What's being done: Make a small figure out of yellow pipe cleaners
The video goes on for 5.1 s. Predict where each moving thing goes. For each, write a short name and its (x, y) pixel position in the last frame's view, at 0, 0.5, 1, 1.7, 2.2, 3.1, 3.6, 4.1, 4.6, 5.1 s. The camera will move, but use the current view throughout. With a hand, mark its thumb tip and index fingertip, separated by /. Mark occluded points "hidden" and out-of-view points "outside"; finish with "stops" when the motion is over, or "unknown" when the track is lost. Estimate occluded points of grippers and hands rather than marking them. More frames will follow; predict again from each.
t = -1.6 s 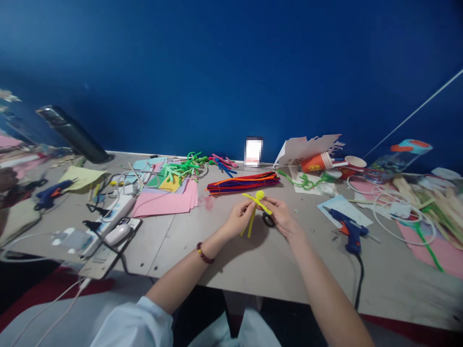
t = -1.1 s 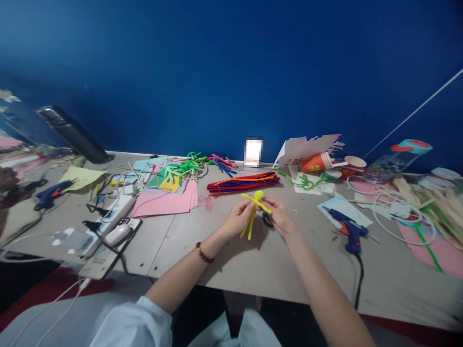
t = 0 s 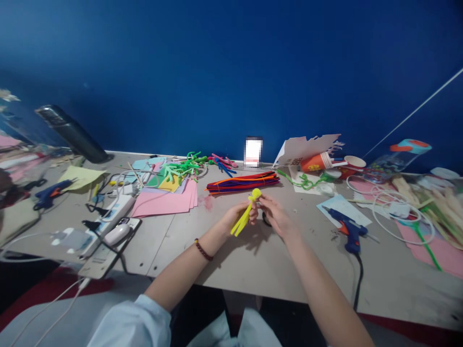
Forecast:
yellow pipe cleaner figure: (250, 206) (257, 208) (254, 206) (255, 204) (253, 203) (257, 199) (245, 189) (236, 188) (236, 186) (239, 188)
left hand: (253, 202)/(253, 209) (257, 206)/(258, 204) (254, 202)/(254, 200) (250, 197)/(252, 196) (254, 201)/(255, 201) (256, 206)/(259, 211) (242, 196)/(244, 199) (234, 193)/(235, 196) stops
right hand: (258, 199)/(255, 196) (260, 198)/(260, 200) (258, 199)/(259, 198) (260, 196)/(261, 195) (258, 198)/(259, 198) (256, 200)/(258, 202) (267, 192)/(268, 183) (275, 183)/(272, 173) (270, 179)/(271, 180) (271, 187)/(268, 186)

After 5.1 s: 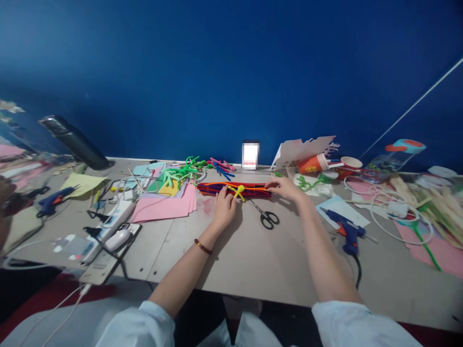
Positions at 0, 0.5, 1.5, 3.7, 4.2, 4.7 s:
long yellow pipe cleaner: hidden hidden (302, 174) hidden hidden (305, 242)
left hand: (234, 198)/(236, 202) (236, 200)/(237, 204) (235, 200)/(236, 203) (236, 201)/(236, 203) (237, 201)/(238, 202) (243, 198)/(245, 204)
right hand: (268, 189)/(266, 189) (271, 188)/(268, 190) (343, 145)/(346, 149) unknown

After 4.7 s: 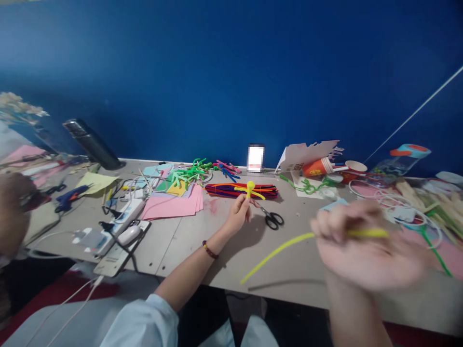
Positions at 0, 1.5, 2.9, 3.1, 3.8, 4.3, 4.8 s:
yellow pipe cleaner figure: (249, 193) (256, 199) (252, 207) (252, 207) (253, 205) stops
long yellow pipe cleaner: (311, 235) (285, 258) stops
left hand: (249, 198)/(252, 204) (257, 205)/(254, 202) (254, 202)/(251, 206) (253, 202)/(252, 207) (257, 205)/(254, 205) (256, 203)/(255, 207) (255, 201)/(255, 207)
right hand: (399, 226)/(349, 220) (259, 209)/(258, 211) (263, 208)/(259, 207) stops

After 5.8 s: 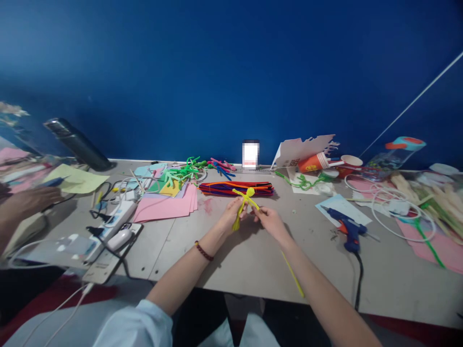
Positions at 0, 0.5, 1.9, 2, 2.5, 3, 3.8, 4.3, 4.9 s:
yellow pipe cleaner figure: (246, 200) (266, 225) (244, 198) (245, 199) (246, 203) (246, 197) (243, 200) (243, 203) (246, 205)
long yellow pipe cleaner: (282, 254) (278, 221) (281, 223) (282, 223) (283, 223) (287, 223) (285, 226) (286, 228) (286, 230)
left hand: (245, 197)/(246, 205) (265, 225)/(260, 231) (245, 196)/(242, 202) (246, 197)/(242, 203) (244, 197)/(245, 203) (250, 200)/(245, 198) (247, 198)/(244, 199) (245, 198)/(242, 200) (246, 198)/(247, 202)
right hand: (252, 207)/(252, 216) (262, 208)/(263, 211) (256, 209)/(252, 212) (256, 209)/(253, 213) (258, 207)/(255, 210) (258, 208)/(253, 210) (257, 207)/(253, 208) stops

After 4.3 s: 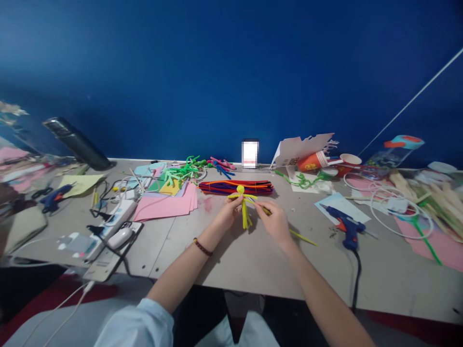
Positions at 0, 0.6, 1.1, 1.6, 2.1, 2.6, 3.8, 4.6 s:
yellow pipe cleaner figure: (243, 201) (246, 204) (253, 205) (254, 203) (253, 202) (249, 202) (253, 200) (253, 204)
long yellow pipe cleaner: (285, 227) (286, 228) (287, 233) (288, 237) (289, 238) (288, 238) (291, 227) (290, 243)
left hand: (245, 197)/(242, 199) (246, 196)/(247, 200) (256, 208)/(254, 203) (255, 204)/(251, 205) (257, 205)/(251, 204) (251, 202)/(251, 205) (246, 199)/(251, 201) (254, 205)/(252, 205)

